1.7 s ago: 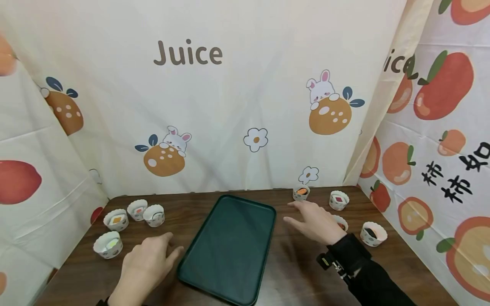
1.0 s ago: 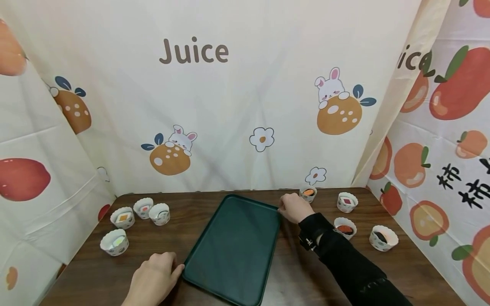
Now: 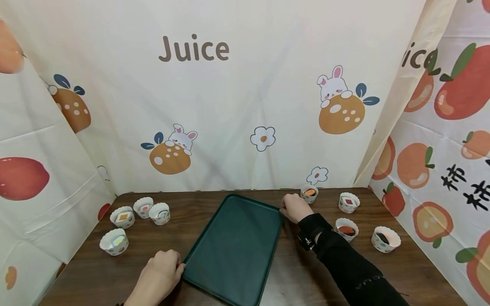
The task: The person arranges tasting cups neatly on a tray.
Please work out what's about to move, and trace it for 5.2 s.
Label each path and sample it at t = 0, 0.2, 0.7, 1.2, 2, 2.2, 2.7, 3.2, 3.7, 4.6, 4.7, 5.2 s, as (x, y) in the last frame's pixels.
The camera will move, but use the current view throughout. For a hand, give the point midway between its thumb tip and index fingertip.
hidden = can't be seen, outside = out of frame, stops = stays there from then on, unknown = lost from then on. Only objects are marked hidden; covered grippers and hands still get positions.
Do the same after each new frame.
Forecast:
dark green tray: (234, 248) (233, 248) (236, 246) (240, 251) (244, 252) (245, 252) (249, 252) stops
left hand: (180, 275) (178, 268) (179, 243) (187, 230) (203, 218) (203, 218) (206, 217) (204, 220) (171, 208) (157, 220) (156, 219) (154, 217)
right hand: (283, 213) (284, 215) (294, 226) (305, 249) (310, 278) (309, 279) (314, 279) (313, 281) (311, 264) (294, 240) (293, 238) (289, 234)

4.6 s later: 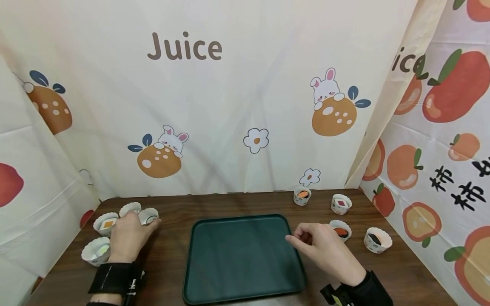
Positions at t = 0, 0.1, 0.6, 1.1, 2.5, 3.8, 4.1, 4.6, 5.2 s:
paper cup with pink-centered sushi roll: (149, 218) (148, 218) (148, 218) (149, 219) (207, 225) (250, 253) (250, 253) (252, 251) (255, 252)
left hand: (146, 226) (145, 225) (142, 223) (145, 223) (208, 229) (251, 260) (248, 257) (245, 253) (244, 258)
right hand: (290, 244) (289, 243) (285, 238) (287, 238) (280, 232) (256, 256) (256, 255) stops

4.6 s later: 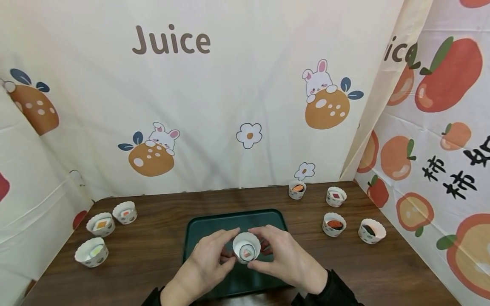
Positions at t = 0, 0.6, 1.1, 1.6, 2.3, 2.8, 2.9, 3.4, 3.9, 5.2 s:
paper cup with pink-centered sushi roll: (247, 247) (249, 248) (250, 250) (245, 245) (218, 233) (205, 224) (203, 224) stops
left hand: (239, 249) (238, 255) (238, 255) (222, 249) (183, 260) (177, 259) (177, 259) (179, 257) (179, 257) (143, 244)
right hand: (248, 251) (246, 251) (246, 253) (241, 248) (214, 234) (202, 226) (200, 225) (200, 224) (202, 221) (222, 229)

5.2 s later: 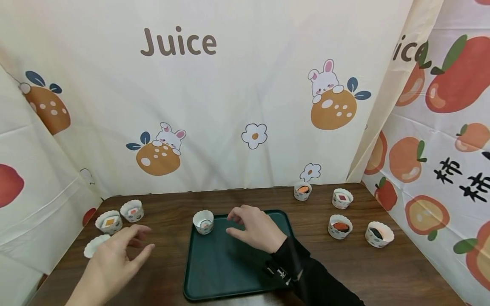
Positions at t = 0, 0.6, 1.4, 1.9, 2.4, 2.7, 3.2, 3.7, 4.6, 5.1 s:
paper cup with green-centered sushi roll: (96, 247) (96, 247) (103, 249) (103, 249) (103, 248) (106, 247) (122, 237) (149, 232) (219, 243) (240, 249)
left hand: (149, 242) (110, 234) (98, 242) (100, 247) (97, 252) (101, 250) (121, 235) (150, 230) (221, 246) (242, 252)
right hand: (227, 228) (242, 241) (249, 251) (251, 252) (251, 250) (252, 250) (253, 248) stops

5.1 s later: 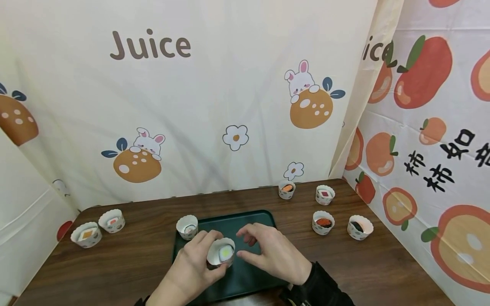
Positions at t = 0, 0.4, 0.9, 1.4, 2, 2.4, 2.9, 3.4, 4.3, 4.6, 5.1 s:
paper cup with green-centered sushi roll: (221, 252) (224, 252) (226, 251) (227, 250) (228, 251) (229, 250) (231, 250) (233, 249) (223, 229) (220, 227) (216, 226)
left hand: (225, 255) (228, 253) (227, 256) (224, 257) (223, 256) (223, 255) (224, 254) (225, 253) (189, 230) (181, 226) (178, 224)
right hand: (236, 248) (233, 253) (232, 254) (230, 255) (230, 254) (230, 254) (229, 254) (228, 253) (221, 232) (217, 228) (213, 227)

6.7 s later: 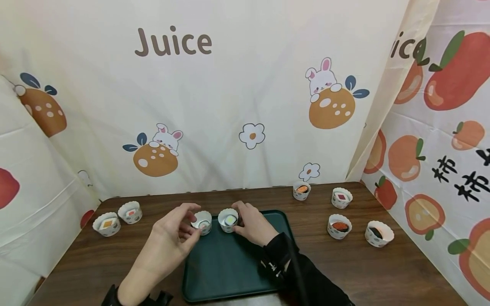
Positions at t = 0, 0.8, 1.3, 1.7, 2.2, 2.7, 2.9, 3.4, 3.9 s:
left hand: (201, 224) (203, 226) (181, 222) (148, 217) (117, 214) (104, 222) (103, 223) stops
right hand: (232, 219) (242, 226) (249, 233) (254, 240) (260, 248) (264, 251) (264, 251) (265, 249) (266, 247)

